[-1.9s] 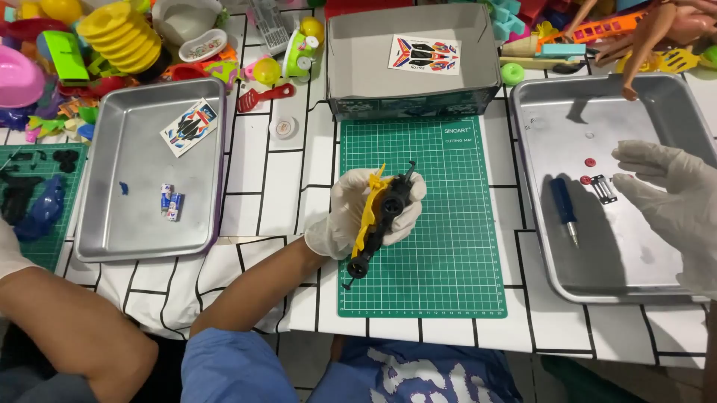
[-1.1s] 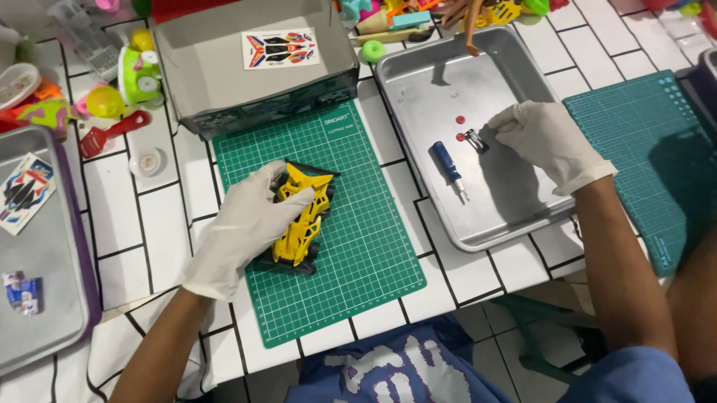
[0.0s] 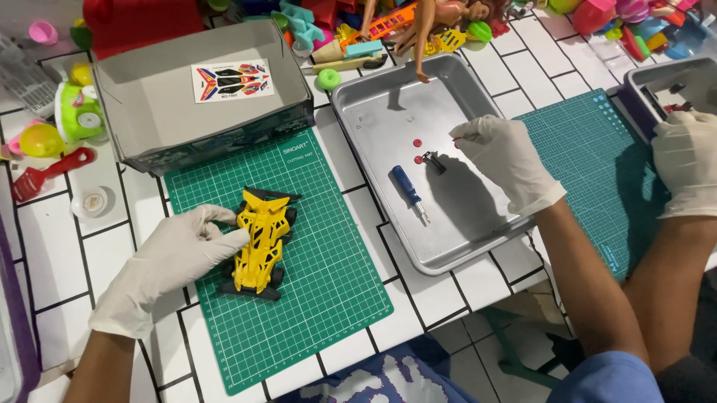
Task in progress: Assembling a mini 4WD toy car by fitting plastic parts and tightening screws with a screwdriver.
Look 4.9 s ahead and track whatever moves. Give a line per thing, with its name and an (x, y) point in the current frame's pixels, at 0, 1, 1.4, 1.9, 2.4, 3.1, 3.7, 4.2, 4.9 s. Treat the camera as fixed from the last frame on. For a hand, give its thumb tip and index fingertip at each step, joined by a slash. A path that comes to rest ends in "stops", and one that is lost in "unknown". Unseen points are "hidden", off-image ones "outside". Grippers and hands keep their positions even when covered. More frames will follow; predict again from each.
yellow toy car body shell: (259, 240) (258, 229) (278, 222) (276, 223) (283, 224) (276, 223) (246, 206) (282, 221) (332, 271)
black toy car chassis: (260, 247) (262, 238) (286, 227) (290, 226) (294, 230) (303, 220) (291, 227) (278, 252) (263, 228)
small black body latch: hidden hidden hidden hidden hidden (315, 194) (323, 205) (319, 217) (312, 234)
small red roller: (457, 142) (448, 157) (444, 163) stops
left hand: (252, 236)/(229, 223) (246, 280)/(225, 204) (275, 266)/(245, 188) (295, 252)/(266, 191) (294, 253)/(271, 196) (291, 252)/(269, 193) (278, 232)/(238, 168) (302, 258)/(249, 168) (262, 245)/(244, 215)
right hand: (457, 149)/(452, 132) (440, 177)/(437, 164) (343, 202)/(335, 182) (317, 226)/(301, 201) (313, 219)/(307, 209) (323, 208)/(316, 200) (331, 211)/(319, 201) (329, 237)/(301, 183) (353, 294)/(353, 239)

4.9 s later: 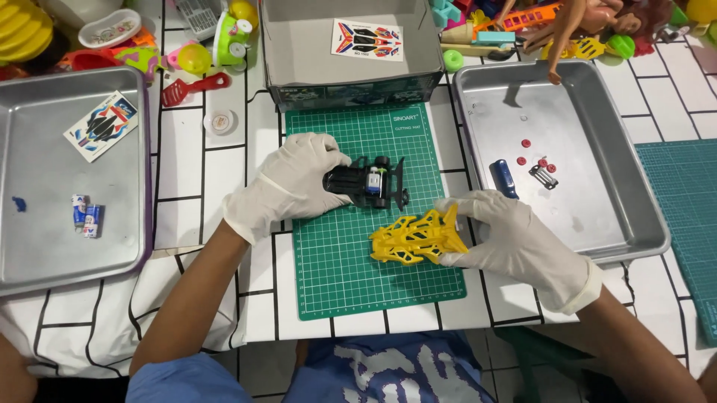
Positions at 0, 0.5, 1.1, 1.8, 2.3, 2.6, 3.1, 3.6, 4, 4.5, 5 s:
yellow toy car body shell: (419, 237) (393, 248) (393, 248) (393, 248) (393, 248) (393, 248) (393, 248) (393, 248) (393, 248) (418, 221) (377, 180)
black toy car chassis: (361, 181) (350, 168) (372, 170) (358, 179) (358, 176) (356, 179) (354, 177) (353, 178) (361, 176) (368, 180) (362, 188)
black slotted battery clip: (543, 177) (539, 175) (521, 158) (367, 172) (366, 172) (364, 176) (367, 175) (365, 174) (365, 173) (369, 179) hidden
left hand: (354, 198)/(343, 167) (345, 205)/(318, 134) (354, 205)/(345, 144) (355, 189)/(349, 150) (352, 192)/(344, 152) (352, 192)/(345, 155) (350, 198)/(344, 156) (351, 197)/(346, 156) (357, 221)/(341, 139) (339, 212)/(340, 154) (341, 216)/(340, 156)
right hand: (438, 263)/(448, 213) (541, 173)/(541, 169) (528, 185)/(523, 145) (379, 188)/(366, 155) (374, 184)/(361, 159) (374, 189)/(362, 165) (375, 184)/(363, 161) (366, 190)/(355, 167) (384, 185)/(367, 156) (456, 245)/(419, 204) (400, 196)/(375, 167)

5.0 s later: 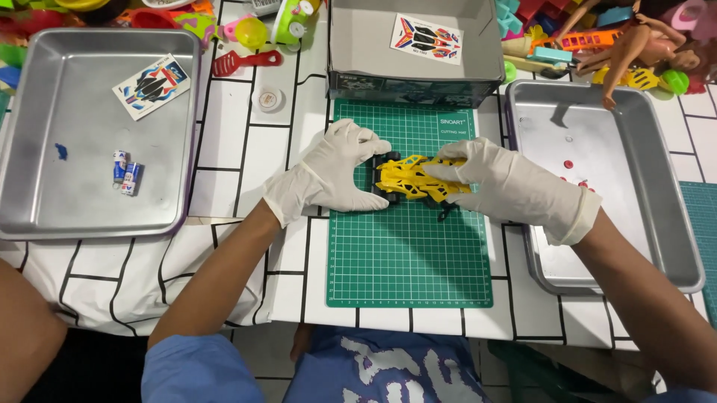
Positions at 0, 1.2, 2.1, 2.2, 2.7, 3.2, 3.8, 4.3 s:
yellow toy car body shell: (421, 179) (429, 160) (408, 218) (408, 221) (407, 223) (407, 227) (398, 184) (403, 180)
black toy car chassis: (410, 184) (431, 165) (427, 196) (429, 198) (424, 197) (426, 202) (397, 157) (399, 154)
small black body latch: (444, 213) (444, 213) (444, 213) (444, 213) (444, 213) (444, 213) (444, 213) (435, 201)
left hand: (383, 209)/(389, 150) (411, 192)/(423, 148) (405, 182)/(424, 168) (405, 181)/(424, 167) (412, 204)/(413, 167) (422, 198)/(420, 171) (402, 155)/(397, 145) (390, 156)/(392, 135)
right hand: (448, 197)/(425, 166) (450, 160)/(469, 149) (428, 208)/(440, 181) (430, 207)/(440, 185) (422, 209)/(437, 188) (423, 210)/(438, 191) (456, 204)/(451, 188) (451, 205)/(445, 208)

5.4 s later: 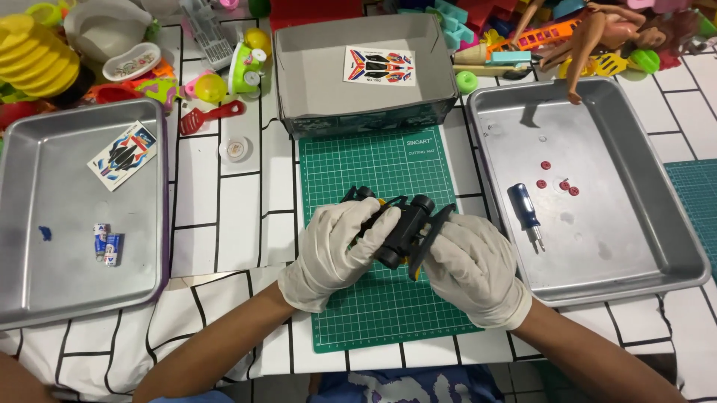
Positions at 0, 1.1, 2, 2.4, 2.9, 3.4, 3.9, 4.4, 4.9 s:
yellow toy car body shell: (412, 253) (395, 284) (398, 266) (339, 180) (356, 205) (367, 210) (380, 216) stops
black toy car chassis: (398, 231) (384, 250) (377, 243) (345, 194) (358, 215) (372, 216) (384, 224) stops
small red roller: (574, 190) (574, 190) (574, 190) (574, 190) (574, 190) (574, 190) (578, 184) (580, 179) (440, 239)
left hand: (382, 219)/(397, 209) (388, 238)/(390, 221) (380, 224)/(369, 239) (365, 184)/(329, 139) (362, 206)/(345, 168) (368, 241)/(349, 185) (367, 243)/(376, 177) (367, 240)/(380, 182) (379, 243)/(381, 181)
right hand: (425, 248)/(419, 237) (413, 259)/(404, 234) (402, 277)/(399, 236) (542, 186)/(548, 166) (576, 191)/(566, 184) (587, 186)/(564, 183) (584, 188)/(565, 185) (571, 181)/(564, 177) (430, 251)/(425, 233)

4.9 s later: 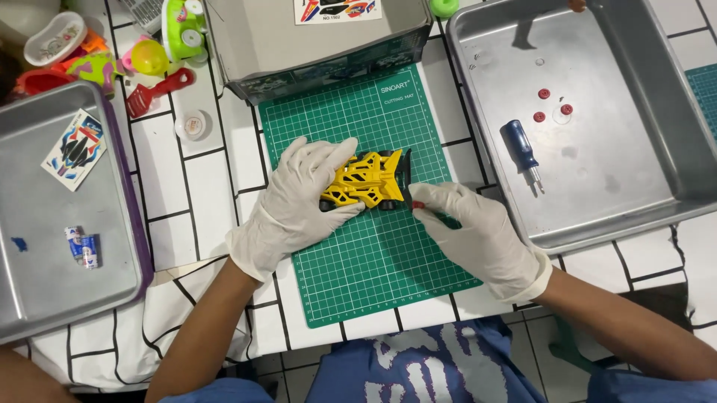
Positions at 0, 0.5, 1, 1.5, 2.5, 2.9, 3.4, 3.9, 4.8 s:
yellow toy car body shell: (364, 180) (364, 180) (365, 181) (363, 181) (369, 213) (368, 215) (370, 215) (371, 214) (357, 215)
black toy car chassis: (369, 185) (369, 185) (370, 185) (367, 185) (374, 218) (372, 221) (374, 221) (375, 219) (362, 220)
small red roller: (417, 205) (395, 199) (399, 202) (405, 212) (391, 275) (400, 267) (404, 260) (395, 261) (381, 266)
small red roller: (566, 110) (566, 110) (566, 110) (566, 110) (473, 169) (430, 196) (429, 199) (427, 202) hidden
left hand: (363, 208)/(354, 140) (365, 210)/(352, 140) (365, 210)/(355, 140) (368, 213)/(350, 134) (353, 235)/(372, 172) (354, 239)/(374, 174) (358, 238)/(374, 176) (359, 238)/(372, 174) (350, 245)/(363, 173)
right hand: (417, 211)/(409, 193) (414, 213)/(408, 201) (411, 216)/(407, 192) (410, 226)/(407, 207) (593, 96)/(590, 87) (434, 203)/(430, 191) (436, 213)/(425, 212) (433, 204)/(430, 187) (421, 199)/(406, 179)

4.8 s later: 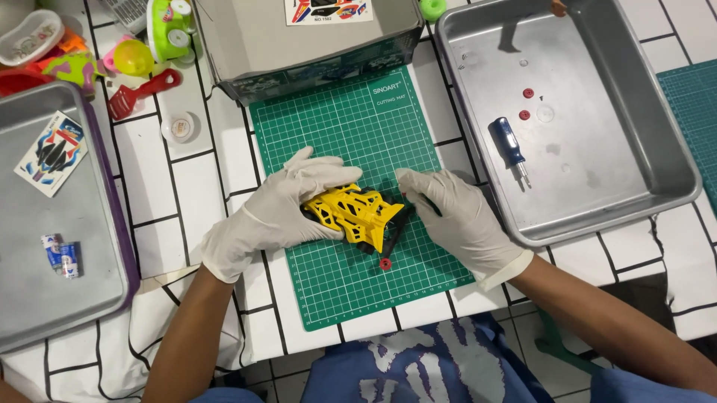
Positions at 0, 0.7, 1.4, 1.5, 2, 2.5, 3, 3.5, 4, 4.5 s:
yellow toy car body shell: (354, 215) (357, 215) (356, 213) (356, 215) (364, 216) (370, 215) (384, 208) (386, 213) (392, 192) (358, 206)
black toy car chassis: (358, 221) (361, 220) (361, 218) (361, 220) (368, 222) (374, 221) (386, 216) (388, 221) (394, 201) (365, 209)
small red roller: (385, 264) (387, 263) (386, 262) (387, 264) (395, 264) (401, 261) (374, 273) (369, 280) (328, 262) (292, 246)
small red roller: hidden (412, 209) (414, 206) (413, 207) (423, 207) (425, 205) (430, 244) (429, 260) (393, 263) hidden
small red roller: (524, 115) (524, 115) (524, 115) (524, 115) (524, 115) hidden hidden hidden hidden (545, 111)
left hand: (347, 246)/(359, 173) (347, 245)/(362, 175) (348, 246)/(362, 174) (347, 246)/(362, 176) (349, 240)/(370, 166) (376, 252)/(393, 192) (364, 246)/(410, 209) (395, 208)/(351, 228) (406, 223)/(366, 222) (304, 214)/(320, 211)
right hand: (416, 198)/(401, 179) (412, 211)/(410, 179) (418, 220)/(424, 190) (415, 226)/(418, 193) (545, 147)/(540, 121) (529, 116)/(522, 112) (534, 121)/(522, 111) (535, 121)/(522, 124) (545, 121)/(529, 119) (544, 117)/(538, 110)

